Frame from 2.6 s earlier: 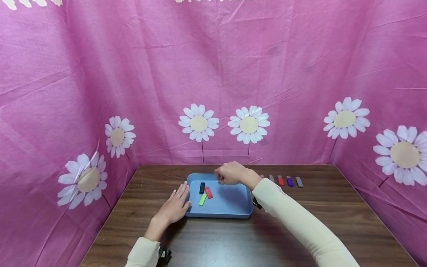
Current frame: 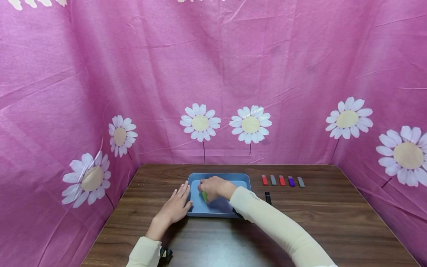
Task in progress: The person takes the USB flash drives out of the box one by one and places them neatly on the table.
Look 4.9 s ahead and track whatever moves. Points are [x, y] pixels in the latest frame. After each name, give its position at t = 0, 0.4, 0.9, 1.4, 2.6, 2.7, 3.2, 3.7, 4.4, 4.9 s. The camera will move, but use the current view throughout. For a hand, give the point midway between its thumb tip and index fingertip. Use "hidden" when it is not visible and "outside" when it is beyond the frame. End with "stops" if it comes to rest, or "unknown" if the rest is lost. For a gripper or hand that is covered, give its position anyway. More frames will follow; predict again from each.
lime green USB flash drive: [205, 196] [207, 194] [214, 189] [219, 185] [237, 180] [239, 179] [251, 179] [263, 181] [274, 185] [278, 191]
right hand: [206, 200] [209, 198] [216, 193] [220, 190] [239, 184] [242, 183] [253, 182] [266, 184] [279, 188] [283, 194]

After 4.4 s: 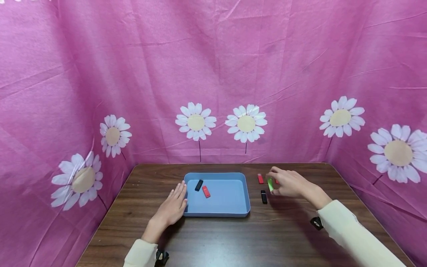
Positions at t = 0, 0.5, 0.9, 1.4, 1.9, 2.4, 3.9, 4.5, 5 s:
lime green USB flash drive: [270, 184] [274, 189] [275, 193] stops
right hand: [274, 187] [279, 192] [278, 197] [277, 199] [277, 200] [277, 199] [244, 179] [229, 177] [218, 180]

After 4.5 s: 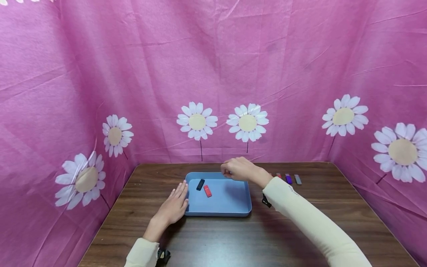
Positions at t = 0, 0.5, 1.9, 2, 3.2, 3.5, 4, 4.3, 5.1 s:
black USB flash drive: [201, 185] [201, 185] [200, 186] [201, 187] [202, 188] [202, 188] [204, 186] [208, 185] [221, 180]
right hand: [231, 177] [219, 179] [204, 189] [203, 190] [203, 192] [203, 192] [205, 190] [209, 190] [224, 184]

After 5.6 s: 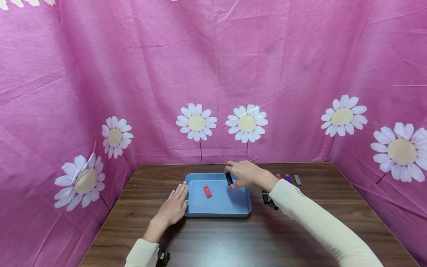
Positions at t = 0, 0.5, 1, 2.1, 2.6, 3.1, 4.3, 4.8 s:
black USB flash drive: [230, 179] [238, 179] [249, 178] [280, 187] [283, 192] stops
right hand: [233, 183] [240, 182] [252, 181] [284, 189] [286, 193] [288, 198] stops

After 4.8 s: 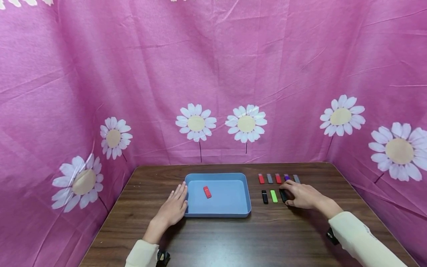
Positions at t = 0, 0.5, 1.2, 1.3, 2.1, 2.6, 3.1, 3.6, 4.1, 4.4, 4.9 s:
right hand: [288, 199] [284, 193] [262, 182] [258, 181] [234, 181] [226, 181] [215, 186] [209, 192] [211, 197] stops

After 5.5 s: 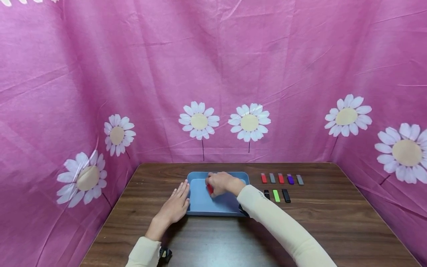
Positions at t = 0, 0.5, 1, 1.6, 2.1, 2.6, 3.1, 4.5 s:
red USB flash drive: [210, 189] [214, 188] [222, 184] [234, 181] [245, 178] [256, 177] [266, 179] [291, 188]
right hand: [213, 194] [217, 193] [225, 189] [238, 185] [248, 183] [259, 181] [270, 182] [295, 190]

